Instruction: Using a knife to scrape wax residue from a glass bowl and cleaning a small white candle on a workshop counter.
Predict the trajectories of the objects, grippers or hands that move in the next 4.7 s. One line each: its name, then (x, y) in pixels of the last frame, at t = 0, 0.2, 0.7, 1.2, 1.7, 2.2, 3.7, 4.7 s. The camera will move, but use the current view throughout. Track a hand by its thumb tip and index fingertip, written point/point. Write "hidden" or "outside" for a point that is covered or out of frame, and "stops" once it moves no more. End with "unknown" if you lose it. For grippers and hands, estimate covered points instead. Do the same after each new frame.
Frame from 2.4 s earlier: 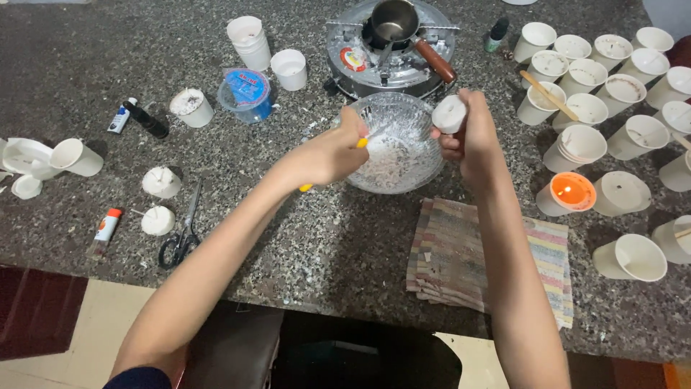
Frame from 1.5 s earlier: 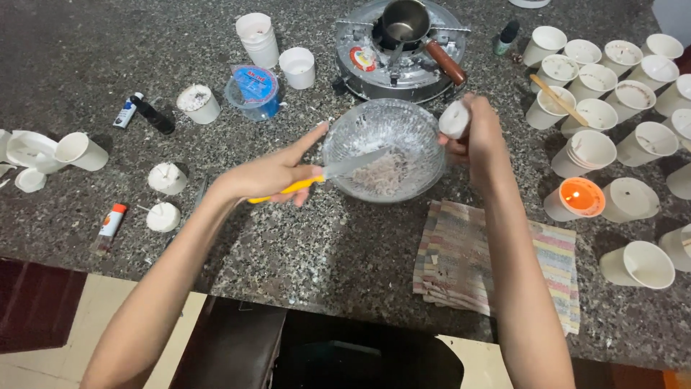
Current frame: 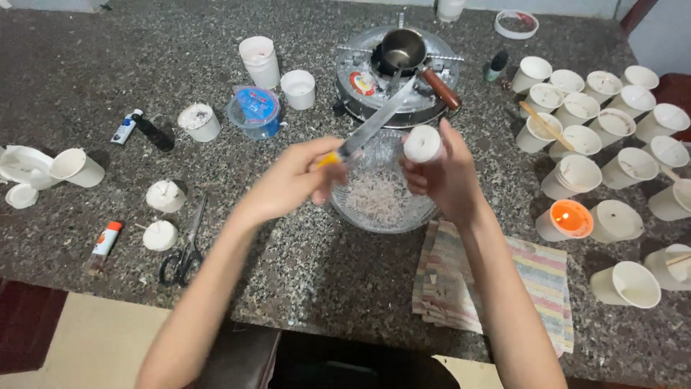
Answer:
knife with yellow-orange handle: (351, 146) (374, 132) (410, 174) (409, 177) (409, 178) (411, 173) (400, 159) (420, 178)
small white wax candle: (422, 145) (425, 148) (420, 156) (415, 159) (415, 160) (409, 161) (410, 164) (417, 162)
left hand: (335, 166)/(354, 144) (379, 134)/(393, 115) (408, 191)/(407, 135) (408, 188)/(407, 139) (410, 183)/(412, 137) (409, 177)/(410, 140) (393, 164)/(404, 149) (413, 187)/(408, 142)
right hand: (444, 118)/(401, 141) (438, 119)/(401, 147) (435, 125)/(400, 164) (426, 127)/(408, 177) (432, 134)/(399, 173) (425, 134)/(388, 167) (424, 130)/(397, 174) (440, 141)/(410, 156)

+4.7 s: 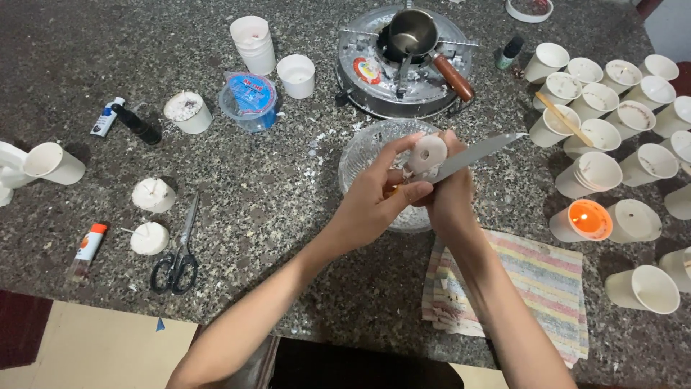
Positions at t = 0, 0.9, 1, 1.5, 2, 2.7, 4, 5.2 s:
knife with yellow-orange handle: (435, 176) (413, 159) (420, 161) (433, 175) (429, 177) (424, 168) (426, 167) (431, 175)
small white wax candle: (428, 156) (438, 131) (437, 128) (438, 149) (442, 147) (429, 152) (426, 158) (434, 161)
left hand: (429, 186)/(422, 135) (409, 157)/(424, 137) (415, 162)/(427, 138) (430, 186)/(430, 129) (429, 190)/(434, 138) (423, 180)/(420, 149) (420, 174)/(420, 158) (426, 187)/(430, 154)
right hand: (454, 133)/(419, 149) (448, 138)/(454, 118) (453, 132)/(460, 104) (473, 122)/(426, 156) (456, 119)/(432, 155) (434, 130)/(421, 161) (430, 140)/(431, 155) (439, 137)/(424, 167)

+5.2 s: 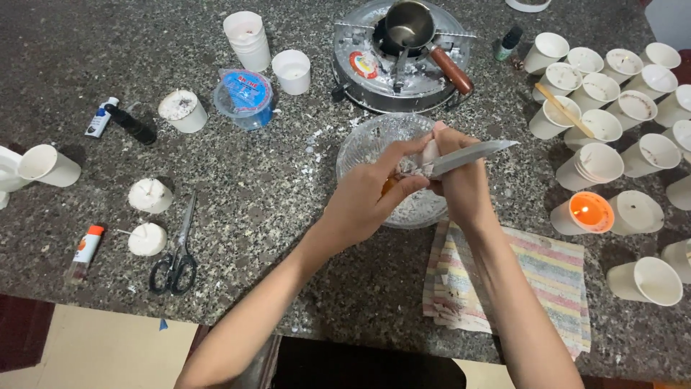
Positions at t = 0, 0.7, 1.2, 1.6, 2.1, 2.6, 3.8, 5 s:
knife with yellow-orange handle: (428, 170) (413, 151) (393, 143) (426, 168) (425, 165) (423, 159) (430, 167) (426, 162)
small white wax candle: (431, 156) (417, 167) (442, 127) (436, 141) (429, 145) (423, 148) (435, 152) (434, 137)
left hand: (423, 182)/(426, 148) (410, 153)/(406, 153) (400, 139)/(404, 116) (427, 181)/(426, 125) (422, 178)/(421, 138) (420, 171)/(415, 149) (427, 180)/(427, 153) (423, 176)/(423, 130)
right hand: (436, 130)/(421, 161) (425, 139)/(411, 167) (445, 117)/(431, 127) (450, 112)/(428, 157) (436, 122)/(422, 154) (430, 123)/(416, 156) (449, 117)/(425, 159) (454, 114)/(423, 148)

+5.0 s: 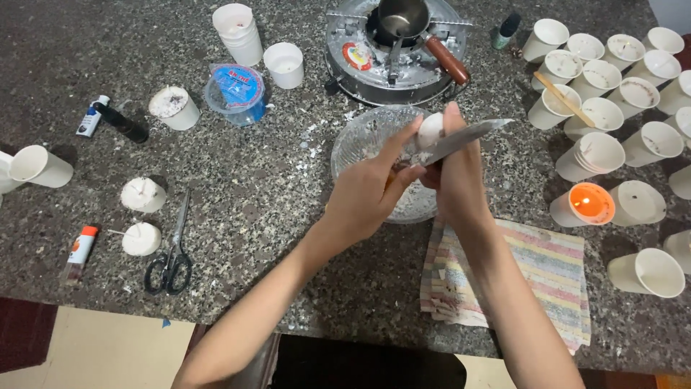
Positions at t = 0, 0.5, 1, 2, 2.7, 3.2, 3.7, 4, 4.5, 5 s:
knife with yellow-orange handle: (423, 157) (425, 158) (421, 155) (405, 131) (428, 146) (428, 128) (434, 148) (435, 144) (421, 129) (393, 146)
small white wax candle: (431, 131) (434, 129) (424, 136) (414, 144) (439, 124) (443, 136) (446, 127) (441, 136) (432, 148) (447, 139)
left hand: (420, 171)/(420, 124) (419, 169)/(423, 124) (417, 167)/(412, 141) (403, 135)/(408, 130) (426, 159)/(428, 118) (429, 141)/(437, 120) (441, 155)/(444, 114) (432, 152)/(436, 128) (420, 131)/(424, 133) (414, 162)/(397, 131)
right hand: (451, 106)/(420, 142) (454, 108)/(424, 146) (445, 107)/(418, 152) (429, 108)/(417, 138) (452, 99)/(431, 133) (448, 112)/(438, 134) (456, 105)/(441, 134) (448, 108)/(439, 135) (430, 127)/(431, 141) (460, 111)/(448, 139)

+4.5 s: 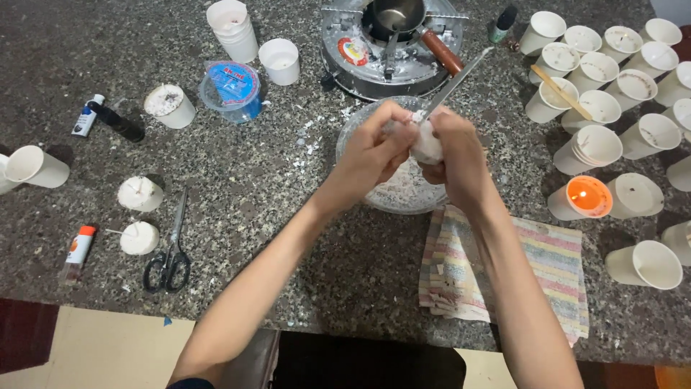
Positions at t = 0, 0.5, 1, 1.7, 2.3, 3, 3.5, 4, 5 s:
knife with yellow-orange handle: (416, 125) (389, 143) (398, 145) (430, 146) (432, 152) (435, 156) (432, 144) (445, 146) (446, 137)
small white wax candle: (428, 144) (443, 135) (440, 137) (443, 121) (442, 130) (448, 128) (433, 133) (450, 126) (445, 148)
left hand: (415, 127)/(419, 129) (410, 158)/(392, 127) (422, 161)/(399, 107) (432, 156)/(436, 109) (434, 163)/(438, 125) (441, 160)/(449, 116) (430, 149)/(430, 136) (454, 150)/(456, 120) (445, 139)/(437, 135)
right hand: (426, 123)/(426, 137) (455, 105)/(443, 135) (450, 110)/(442, 137) (456, 106)/(439, 129) (454, 109)/(438, 128) (462, 112)/(447, 127) (452, 110)/(436, 137) (463, 112)/(455, 129) (444, 128)/(440, 146)

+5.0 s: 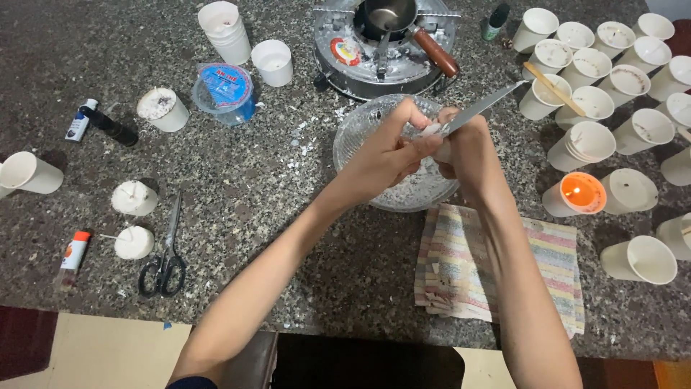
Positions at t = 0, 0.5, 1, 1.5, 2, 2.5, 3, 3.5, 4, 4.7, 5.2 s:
knife with yellow-orange handle: (441, 134) (437, 123) (378, 135) (382, 132) (375, 149) (400, 127) (417, 121) (421, 144) (422, 139) (430, 143) (429, 141)
small white wax candle: (441, 145) (447, 151) (436, 142) (436, 122) (433, 119) (438, 122) (438, 127) (445, 117) (435, 121) stops
left hand: (439, 136)/(431, 132) (443, 125)/(439, 130) (402, 148)/(406, 135) (383, 147)/(388, 139) (387, 138)/(403, 148) (389, 112)/(420, 128) (413, 132)/(418, 102) (426, 154)/(435, 107) (424, 148)/(424, 124) (432, 149)/(434, 122) (426, 148)/(426, 124)
right hand: (439, 124)/(435, 143) (439, 132)/(429, 153) (442, 123)/(436, 146) (441, 94)/(427, 118) (437, 95)/(419, 117) (437, 98)/(423, 114) (438, 106)/(426, 116) (455, 94)/(437, 120) (438, 99)/(434, 121) (443, 104)/(431, 120) (441, 98)/(433, 119)

